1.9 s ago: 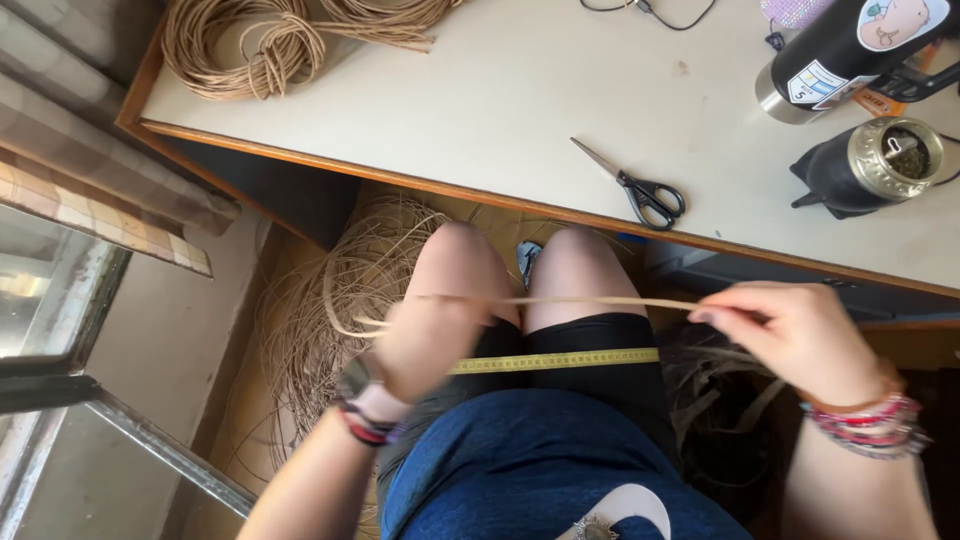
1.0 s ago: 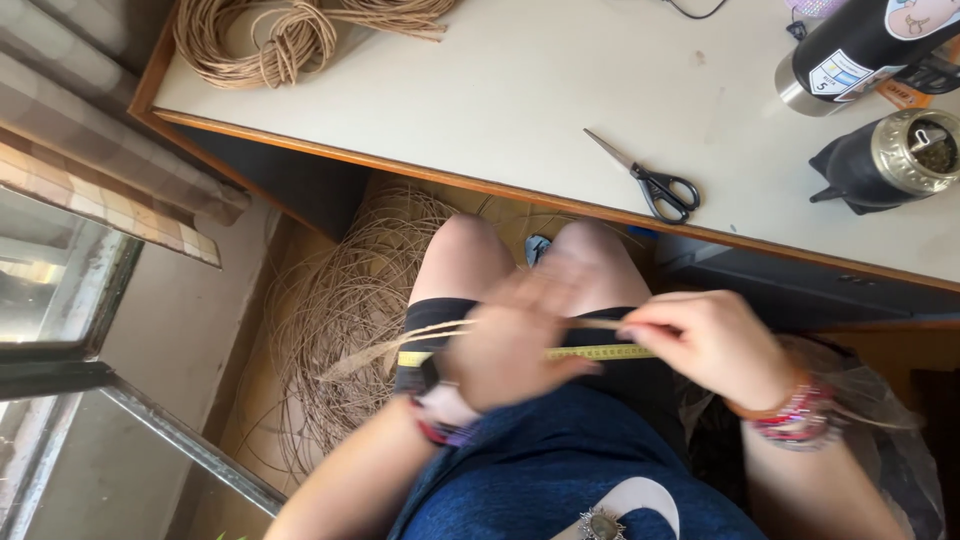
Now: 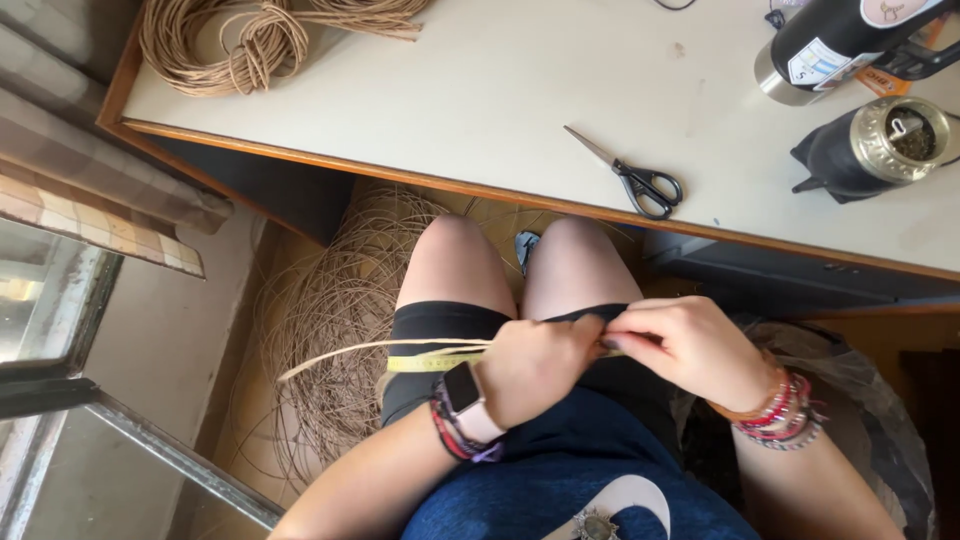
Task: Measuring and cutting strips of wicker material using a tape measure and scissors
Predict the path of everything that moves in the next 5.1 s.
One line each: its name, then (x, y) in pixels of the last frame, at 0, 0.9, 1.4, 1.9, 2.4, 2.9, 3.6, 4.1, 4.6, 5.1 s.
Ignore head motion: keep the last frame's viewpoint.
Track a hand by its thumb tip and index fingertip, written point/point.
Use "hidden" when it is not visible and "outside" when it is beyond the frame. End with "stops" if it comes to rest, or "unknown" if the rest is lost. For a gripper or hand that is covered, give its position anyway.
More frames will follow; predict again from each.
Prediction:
black-handled scissors: (624, 171) (623, 175) (627, 246) (592, 312) (605, 330) (610, 243) (612, 180) stops
bunch of long wicker strips: (477, 343) (547, 301) (490, 281) (536, 309) (567, 330) (551, 284) (549, 224) (585, 237) (565, 264) (569, 295)
left hand: (597, 351)/(588, 329) (550, 306)/(548, 312) (498, 283)/(507, 305) (544, 318)/(537, 330) (561, 346)/(561, 374) (541, 304)/(551, 323) (555, 239)/(575, 234) (584, 245)/(607, 238) (513, 215)/(540, 222) (468, 283)/(465, 269)
right hand: (616, 343)/(611, 345) (650, 216)/(650, 180) (623, 290)/(617, 279) (591, 372)/(577, 334) (625, 387)/(585, 362) (624, 286)/(620, 242) (590, 256)/(567, 265) (583, 263)/(563, 294) (598, 285)/(587, 316) (645, 314)/(646, 330)

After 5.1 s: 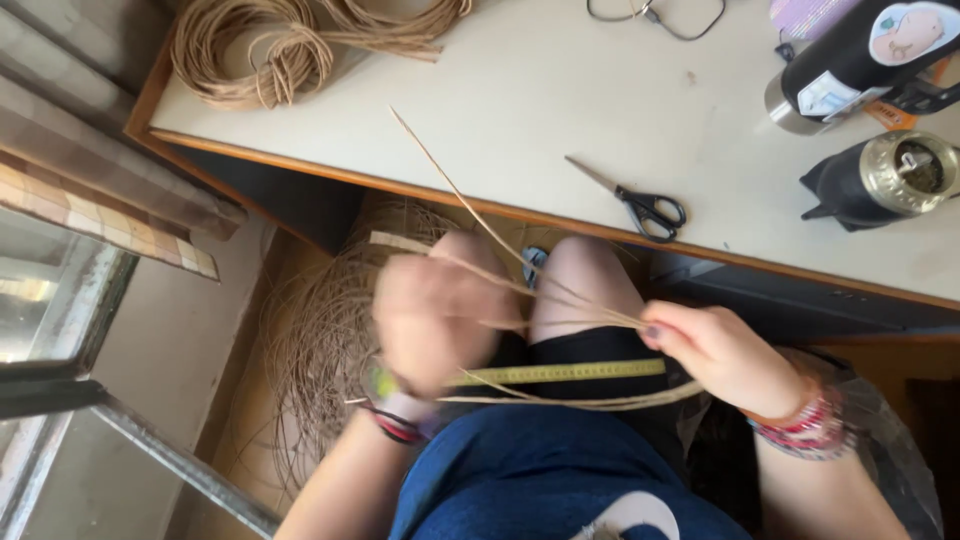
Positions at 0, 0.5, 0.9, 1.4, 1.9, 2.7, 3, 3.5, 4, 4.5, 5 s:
bunch of long wicker strips: (578, 309) (576, 298) (595, 339) (588, 345) (576, 334) (604, 354) (582, 303) (596, 320) (599, 355) (593, 340) (588, 327)
left hand: (480, 294)/(478, 281) (444, 294)/(440, 292) (582, 354)/(568, 343) (573, 369)/(559, 313) (465, 335)/(462, 324) (606, 371)/(592, 329) (448, 314)/(441, 318) (507, 333)/(506, 337) (610, 358)/(597, 319) (582, 368)/(571, 315) (505, 342)/(494, 333)
right hand: (651, 330)/(652, 347) (742, 322)/(757, 345) (630, 349)/(616, 345) (640, 349)/(642, 353) (718, 342)/(728, 353) (624, 355)/(645, 358) (747, 329)/(763, 347) (694, 331)/(702, 345) (636, 352)/(653, 356) (639, 345)/(625, 345) (693, 341)/(706, 352)

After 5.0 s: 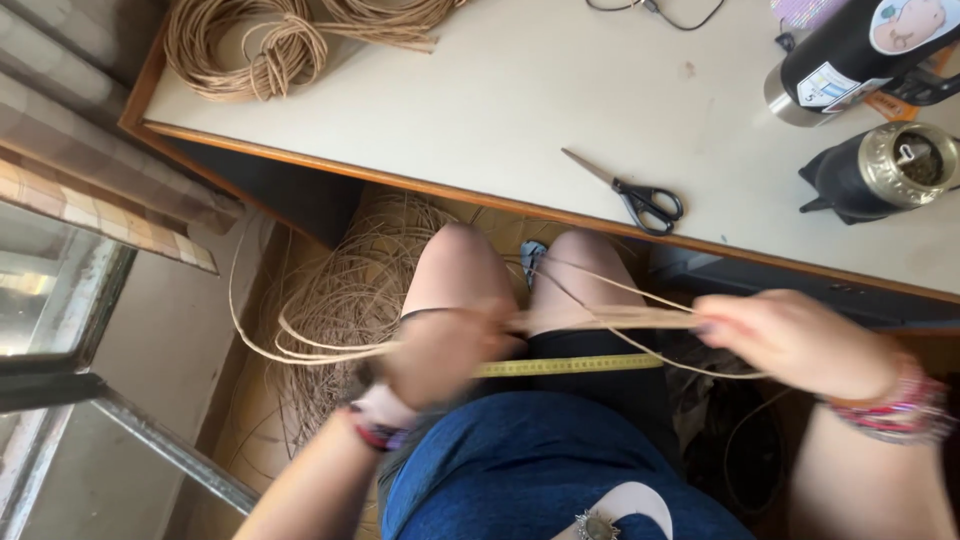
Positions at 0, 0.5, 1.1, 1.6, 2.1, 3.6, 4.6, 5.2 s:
black-handled scissors: (624, 189) (624, 189) (624, 189) (624, 189) (624, 189) (625, 192) (579, 304) (641, 203)
bunch of long wicker strips: (593, 318) (588, 300) (585, 300) (583, 302) (598, 326) (549, 292) (542, 297) (555, 274)
left hand: (509, 332)/(497, 324) (457, 316)/(443, 323) (464, 317)/(453, 312) (440, 319)/(449, 315) (535, 318)/(529, 331) (545, 293)/(546, 319) (536, 312)/(538, 328) (544, 291)/(555, 316)
right hand: (700, 331)/(712, 343) (748, 317)/(768, 337) (721, 319)/(736, 333) (701, 317)/(710, 326) (662, 332)/(669, 341) (660, 222)/(653, 189) (580, 358)/(569, 342) (655, 239)/(666, 203)

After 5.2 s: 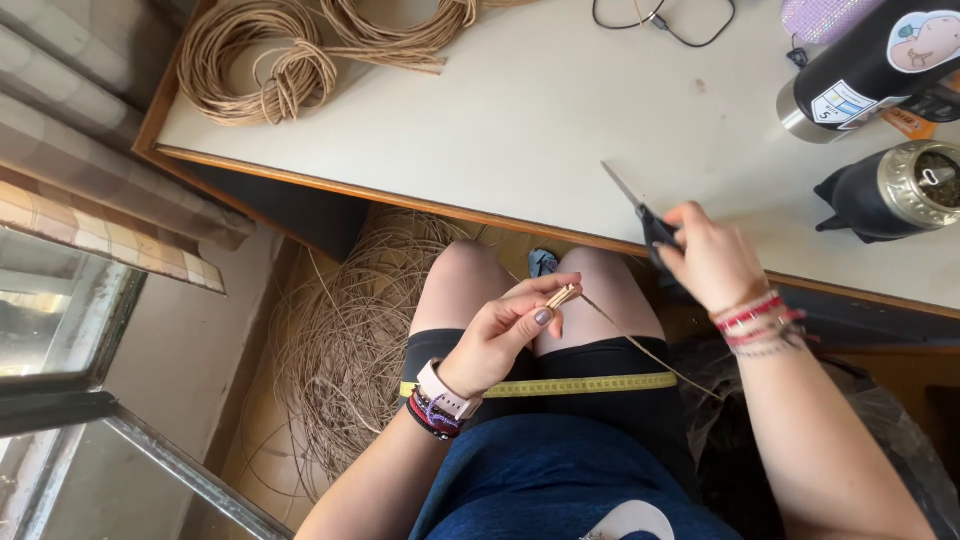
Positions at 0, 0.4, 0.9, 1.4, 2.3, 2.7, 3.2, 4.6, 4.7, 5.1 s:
black-handled scissors: (648, 220) (644, 196) stops
bunch of long wicker strips: (561, 297) (571, 279) (585, 271) (540, 296) (603, 303) (602, 357) (593, 344) (598, 359) (603, 353) (604, 311)
left hand: (550, 314)/(561, 339) (570, 292)/(586, 326) (580, 279)/(602, 271) (411, 213)/(420, 216) (445, 302)/(448, 298) (572, 359)/(570, 357) (568, 366)/(554, 303) (611, 372)/(591, 318) (587, 358)/(571, 346) (495, 334)/(482, 310)
right hand: (662, 256)/(674, 219) (624, 276)/(595, 281) (572, 303)/(558, 334) (635, 342)/(640, 372) (759, 335)/(775, 361) (644, 354)/(630, 351) (654, 351)/(662, 354) (622, 351)/(645, 364) (631, 354)/(656, 370) (727, 336)/(753, 357)

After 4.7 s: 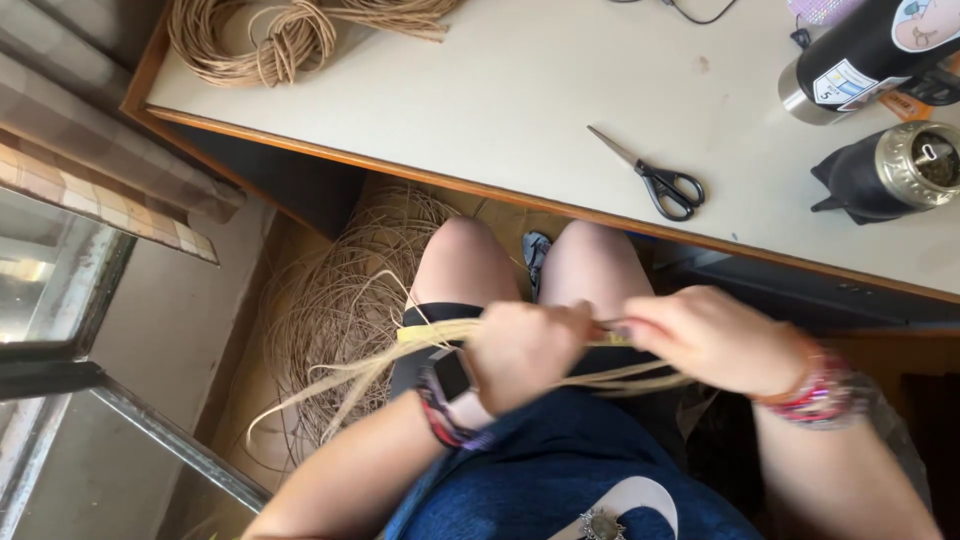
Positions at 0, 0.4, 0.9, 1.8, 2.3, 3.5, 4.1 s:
yellow tape measure: (420, 333) (420, 333) (420, 333) (595, 303) (565, 342) (606, 255) (594, 248)
bunch of long wicker strips: (603, 327) (605, 286) (610, 294) (592, 330) (582, 326) (600, 342) (560, 363)
left hand: (588, 332)/(571, 321) (494, 308)/(481, 285) (478, 298)/(488, 300) (565, 312)/(575, 323) (547, 328)/(524, 372) (620, 318)/(619, 327) (560, 230)/(591, 206)
right hand: (630, 328)/(655, 345) (726, 312)/(751, 332) (755, 310)/(789, 334) (647, 327)/(671, 342) (644, 325)/(657, 341) (648, 353)/(667, 375) (634, 371)/(663, 384)

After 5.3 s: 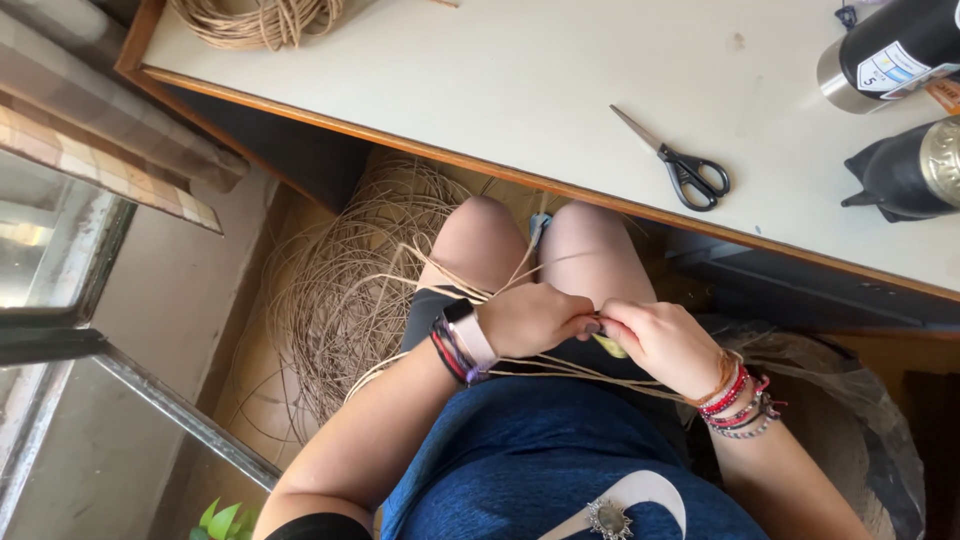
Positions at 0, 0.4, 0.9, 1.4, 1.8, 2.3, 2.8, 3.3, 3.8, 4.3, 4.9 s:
black-handled scissors: (670, 158) (670, 158) (670, 158) (670, 158) (670, 158) (670, 158) (670, 158) (670, 158) (670, 158) (670, 158) (672, 241)
bunch of long wicker strips: (595, 322) (577, 309) (606, 341) (600, 302) (608, 291) (619, 325) (602, 310) (576, 295) (599, 300) (595, 280) (510, 236)
left hand: (592, 324)/(589, 325) (487, 287)/(477, 290) (623, 367)/(611, 301) (486, 299)/(465, 285) (491, 286)/(487, 287) (624, 345)/(593, 315) (591, 342)/(571, 278) (504, 305)/(489, 285) (507, 295)/(496, 296) (586, 294)/(586, 298) (514, 247)/(521, 269)
right hand: (607, 326)/(600, 323) (690, 340)/(704, 358) (619, 337)/(633, 345) (737, 344)/(760, 362) (763, 329)/(745, 307) (645, 339)/(656, 347) (661, 330)/(656, 328) (671, 317)/(679, 325) (712, 319)/(729, 339) (688, 233)/(673, 209) (653, 293)/(646, 263)

